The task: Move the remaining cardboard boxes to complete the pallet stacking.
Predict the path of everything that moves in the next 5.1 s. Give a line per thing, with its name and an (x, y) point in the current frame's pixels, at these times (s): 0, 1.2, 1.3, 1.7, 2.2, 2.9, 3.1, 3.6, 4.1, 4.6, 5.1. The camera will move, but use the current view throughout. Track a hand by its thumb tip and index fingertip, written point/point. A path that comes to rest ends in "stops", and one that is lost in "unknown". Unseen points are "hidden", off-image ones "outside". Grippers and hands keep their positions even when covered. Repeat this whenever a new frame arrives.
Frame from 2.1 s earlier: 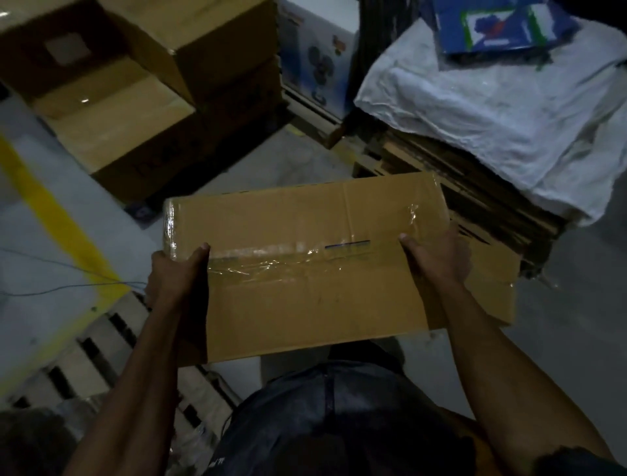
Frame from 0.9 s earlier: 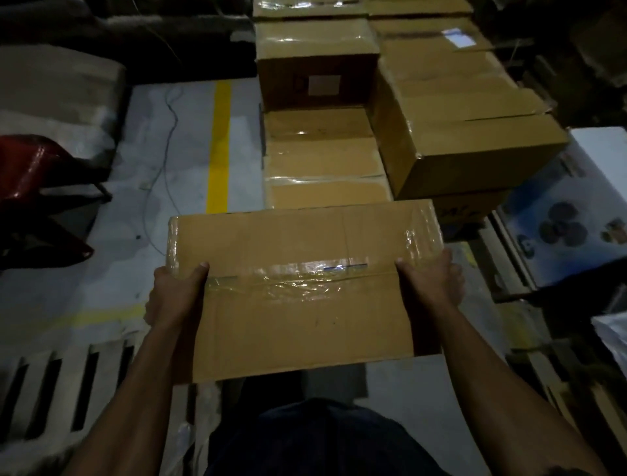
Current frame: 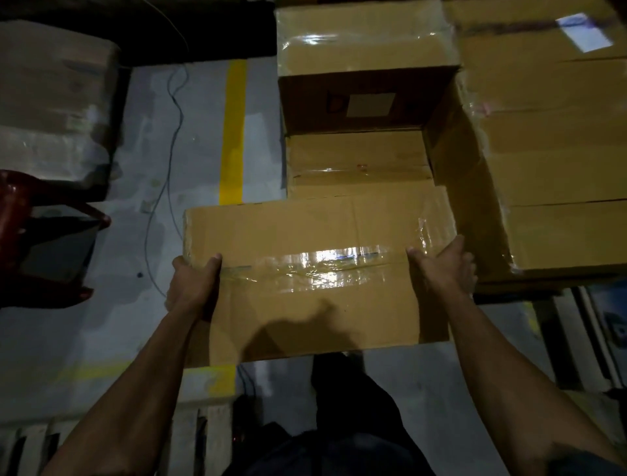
taped cardboard box with blue mark: (318, 273) (315, 228) (312, 226) (313, 226) (326, 231) (301, 171) (297, 128) (301, 98) (345, 102) (359, 106) (360, 112)
left hand: (218, 250)/(189, 260) (249, 205)/(237, 178) (252, 201)/(250, 178) (280, 205)/(288, 179) (316, 206)/(324, 179) (297, 145)/(314, 126) (288, 103)/(306, 84) (297, 74)/(315, 53) (344, 76)/(358, 55) (356, 80)/(366, 64) (359, 84)/(372, 66)
right hand: (410, 245)/(463, 238) (347, 251)/(378, 254) (329, 258)/(363, 266) (305, 261)/(346, 287) (320, 247)/(360, 292) (304, 191)/(339, 229) (295, 147)/(331, 184) (301, 115)/(336, 151) (352, 120)/(384, 154) (363, 120)/(393, 152) (366, 124)/(394, 158)

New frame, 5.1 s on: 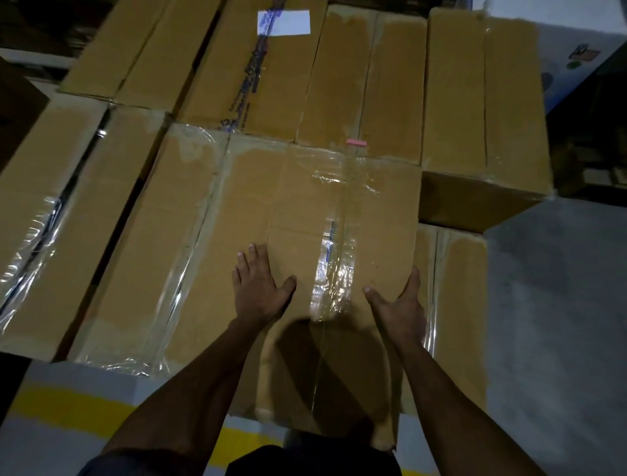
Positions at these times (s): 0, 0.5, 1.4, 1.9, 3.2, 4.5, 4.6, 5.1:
taped cardboard box with blue mark: (335, 287) (339, 287) (337, 261) (341, 251) (342, 248) (320, 248) stops
left hand: (294, 275)/(258, 244) (296, 271)/(267, 241) (274, 327)/(265, 284) (244, 407)/(243, 354) (228, 398)/(237, 359) outside outside outside
right hand: (364, 287)/(417, 267) (363, 280)/(416, 263) (355, 356)/(392, 326) (334, 439)/(376, 385) (339, 414)/(374, 380) outside outside outside

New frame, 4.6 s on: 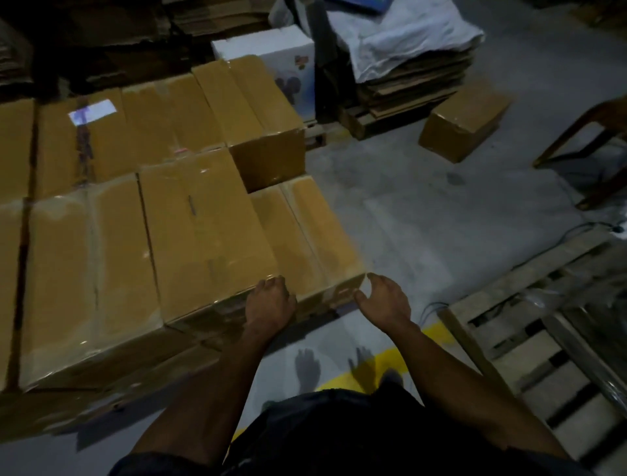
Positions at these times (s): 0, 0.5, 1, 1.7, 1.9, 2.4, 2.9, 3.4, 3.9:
left hand: (292, 292)/(281, 282) (420, 221)/(394, 211) (459, 147)/(436, 147) (514, 85)/(497, 82) (528, 64)/(510, 61) (520, 47)/(503, 48) (515, 21)/(499, 24) (541, 7)/(527, 22) (531, 28)/(523, 42)
right hand: (356, 289)/(370, 274) (471, 224)/(479, 212) (505, 146)/(514, 139) (555, 80)/(557, 78) (571, 55)/(571, 53) (553, 31)/(551, 30) (537, 5)/(530, 3) (542, 1)/(526, 1) (530, 13)/(511, 15)

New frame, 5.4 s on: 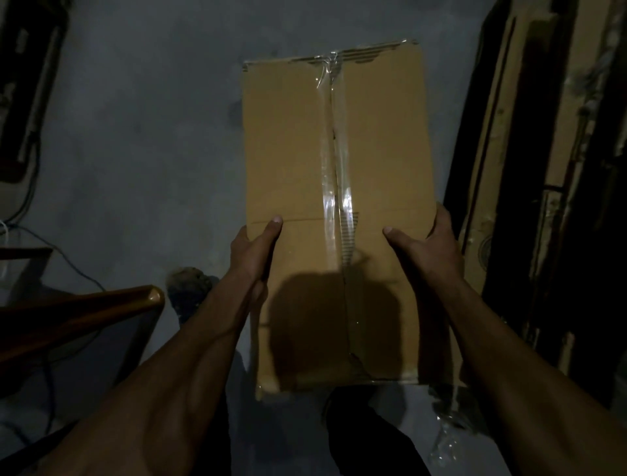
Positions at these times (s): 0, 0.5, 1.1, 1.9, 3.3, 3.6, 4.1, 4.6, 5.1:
taped cardboard box with torn patches: (340, 221) outside hidden hidden hidden hidden hidden hidden hidden
left hand: (281, 221)/(273, 221) outside unknown

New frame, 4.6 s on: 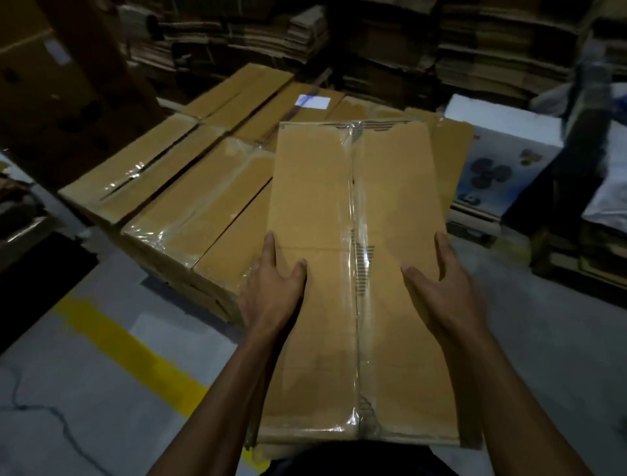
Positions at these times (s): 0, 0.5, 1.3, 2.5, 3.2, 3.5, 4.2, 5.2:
taped cardboard box with torn patches: (358, 275) (381, 282) (351, 295) (368, 278) (367, 277) stops
left hand: (301, 255)/(264, 227) (330, 254)/(301, 226) (313, 266)/(295, 235) (338, 268)/(315, 246) (337, 267)/(319, 242) (338, 264)/(323, 243) (339, 266)/(325, 241) (334, 273)/(325, 247)
right hand: (407, 261)/(445, 230) (431, 274)/(468, 253) (396, 308)/(439, 301) (399, 296)/(430, 292) (398, 289)/(427, 284) (398, 287)/(425, 282) (399, 287)/(425, 282) (392, 297)/(416, 290)

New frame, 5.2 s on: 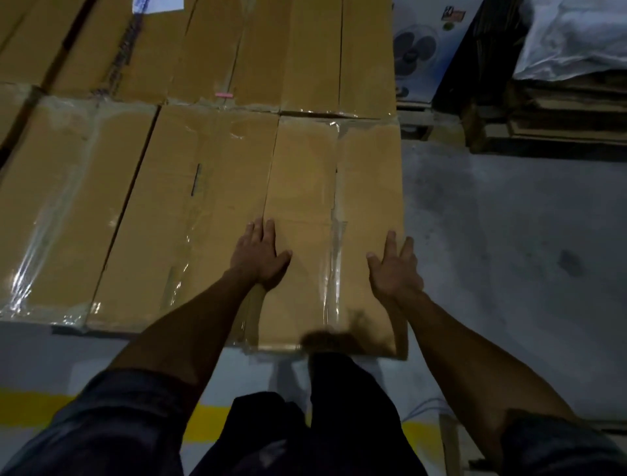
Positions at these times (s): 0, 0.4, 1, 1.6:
taped cardboard box with torn patches: (333, 232) (333, 242) (332, 249) (331, 248)
left hand: (291, 249)/(266, 217) (270, 340)/(253, 294) (246, 344)/(248, 303) (247, 341)/(249, 303)
right hand: (371, 252)/(394, 231) (347, 346)/(378, 307) (361, 352)/(374, 316) (358, 351)/(373, 314)

